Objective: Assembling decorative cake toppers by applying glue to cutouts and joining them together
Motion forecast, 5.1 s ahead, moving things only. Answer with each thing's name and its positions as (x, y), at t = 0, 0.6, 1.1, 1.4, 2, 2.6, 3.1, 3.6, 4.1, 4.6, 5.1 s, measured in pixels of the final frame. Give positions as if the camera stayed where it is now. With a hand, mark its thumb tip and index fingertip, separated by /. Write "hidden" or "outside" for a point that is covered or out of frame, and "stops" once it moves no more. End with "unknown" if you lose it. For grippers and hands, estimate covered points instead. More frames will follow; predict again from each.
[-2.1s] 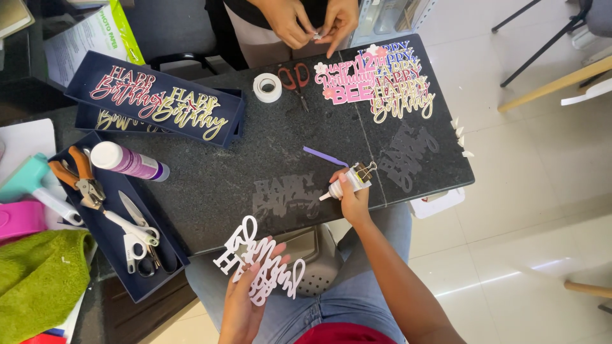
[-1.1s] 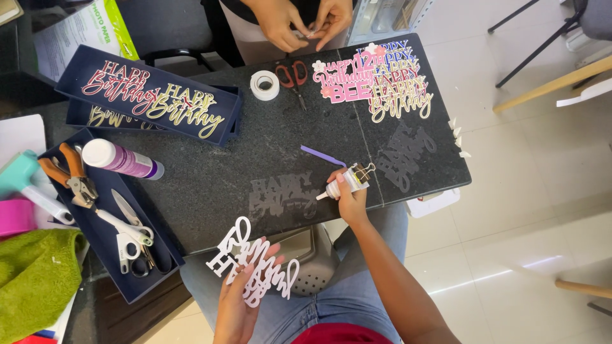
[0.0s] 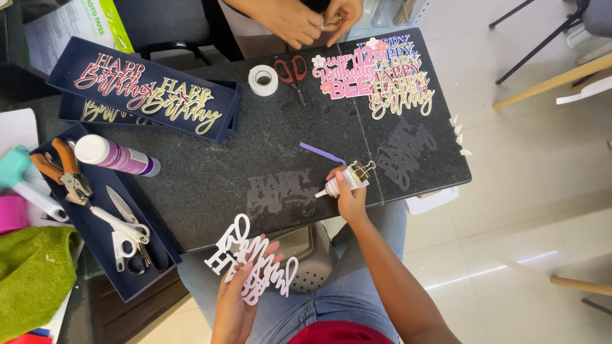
white Happy Birthday cutout: (251, 260) (250, 259) (250, 260) (251, 260) (252, 259) (251, 259) (252, 258) (256, 254) (252, 253) (238, 255) (236, 255)
glue tube with binder clip: (342, 182) (343, 181) (342, 181) (342, 181) (342, 182) (342, 182) (342, 182) (343, 181) (342, 180) (369, 107) (351, 77)
left hand: (251, 262)/(260, 238) (250, 262)/(261, 238) (251, 262)/(261, 239) (251, 262)/(262, 238) (252, 262)/(262, 238) (252, 262)/(262, 238) (252, 261)/(262, 238) (255, 256)/(266, 235) (251, 255)/(262, 234) (235, 254)/(246, 238) (235, 255)/(245, 238)
right hand: (339, 173)/(330, 181) (339, 173)/(330, 182) (339, 173)/(330, 182) (338, 173)/(329, 182) (338, 173)/(329, 182) (338, 173)/(330, 181) (339, 173)/(329, 181) (340, 172)/(330, 180) (338, 172)/(329, 181) (353, 104)/(357, 104) (332, 69)/(333, 74)

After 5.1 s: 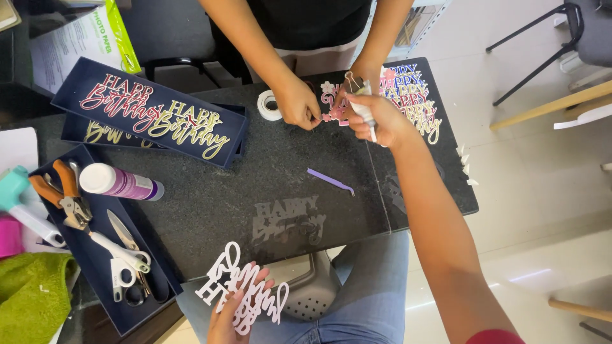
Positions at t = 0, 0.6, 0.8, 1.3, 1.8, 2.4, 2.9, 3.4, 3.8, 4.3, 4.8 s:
white Happy Birthday cutout: (242, 288) (246, 293) (247, 294) (254, 293) (255, 291) (256, 291) (255, 291) (258, 288) (256, 290) stops
glue tube with binder clip: (363, 107) (350, 208) (351, 205) (352, 204) (352, 204) (353, 204) (352, 204) (352, 206) stops
left hand: (241, 288)/(251, 268) (245, 296)/(254, 271) (245, 295)/(256, 271) (253, 292)/(263, 270) (255, 292)/(264, 269) (255, 292)/(264, 268) (255, 292)/(265, 269) (259, 293)/(268, 267) (257, 294)/(267, 269) (254, 296)/(264, 270) (254, 289)/(259, 264)
right hand: (345, 99)/(346, 103) (348, 217)/(338, 192) (351, 205)/(336, 188) (355, 198)/(337, 186) (356, 198)/(337, 185) (356, 198)/(337, 185) (357, 198)/(339, 186) (357, 198)/(339, 187) stops

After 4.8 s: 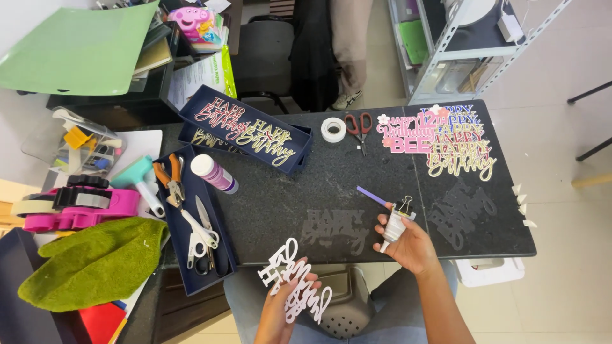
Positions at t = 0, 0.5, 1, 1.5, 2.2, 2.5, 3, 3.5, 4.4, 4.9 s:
white Happy Birthday cutout: (295, 282) (312, 275) (317, 274) (317, 275) (315, 275) (317, 274) stops
left hand: (296, 279)/(303, 261) (314, 272)/(321, 257) (317, 273)/(325, 259) (315, 271)/(329, 266) (309, 271)/(327, 264) (314, 270)/(329, 264) (314, 269)/(329, 263) (317, 267)/(328, 261) (315, 266)/(325, 260) (318, 266)/(325, 256)

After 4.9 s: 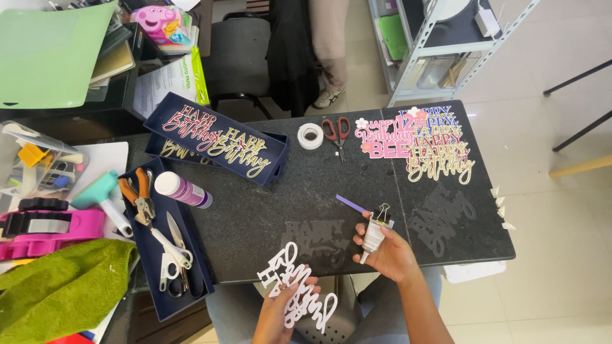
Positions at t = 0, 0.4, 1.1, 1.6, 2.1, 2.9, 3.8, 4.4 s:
left hand: (296, 283)/(305, 270) (297, 281)/(306, 270) (298, 282)/(306, 269) (298, 284)/(308, 270) (296, 290)/(304, 273) (295, 290)/(304, 274) (293, 291)/(303, 274) (288, 293)/(298, 276)

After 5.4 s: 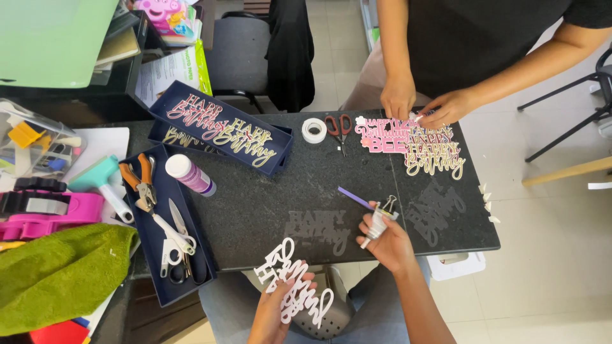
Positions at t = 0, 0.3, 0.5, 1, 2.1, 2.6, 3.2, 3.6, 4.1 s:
white Happy Birthday cutout: (293, 283) (281, 284) (276, 287) (260, 293) (267, 294) (273, 297) stops
glue tube with binder clip: (379, 223) (416, 161) (397, 144) (360, 150) (409, 152) (398, 216) (395, 219) stops
left hand: (292, 280)/(301, 267) (281, 278)/(290, 267) (275, 280)/(284, 271) (256, 288)/(267, 277) (264, 288)/(274, 278) (271, 292)/(280, 280) stops
right hand: (383, 218)/(371, 205) (398, 167)/(410, 144) (380, 153)/(399, 127) (337, 147)/(357, 129) (388, 144)/(412, 128) (382, 216)/(390, 199) (382, 217)/(389, 218) stops

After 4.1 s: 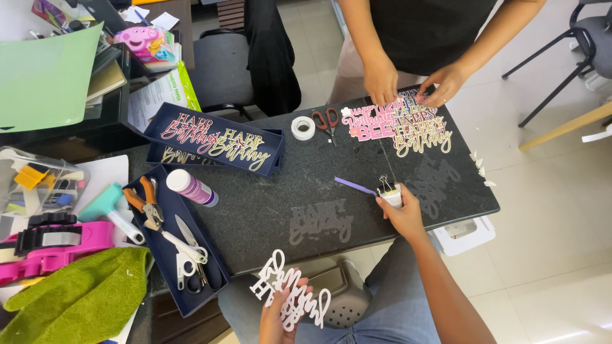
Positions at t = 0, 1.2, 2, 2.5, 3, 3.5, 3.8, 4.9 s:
white Happy Birthday cutout: (290, 290) (291, 288) (294, 289) (299, 285) (299, 283) (336, 266) (356, 275) (352, 307)
glue tube with binder clip: (391, 198) (391, 199) (392, 199) (392, 200) (393, 199) (406, 207) (392, 244) (387, 290)
left hand: (287, 286)/(295, 273) (288, 284)/(296, 271) (289, 285)/(298, 274) (294, 281)/(304, 275) (291, 275)/(306, 271) (333, 261)/(348, 258) (361, 282)/(357, 279) (356, 309)/(361, 328)
right hand: (378, 199)/(385, 198) (379, 200)/(385, 200) (380, 200)/(386, 201) (380, 200)/(387, 202) (381, 199)/(390, 202) (401, 212)/(407, 192) (375, 257)/(382, 236) (419, 280)/(384, 280)

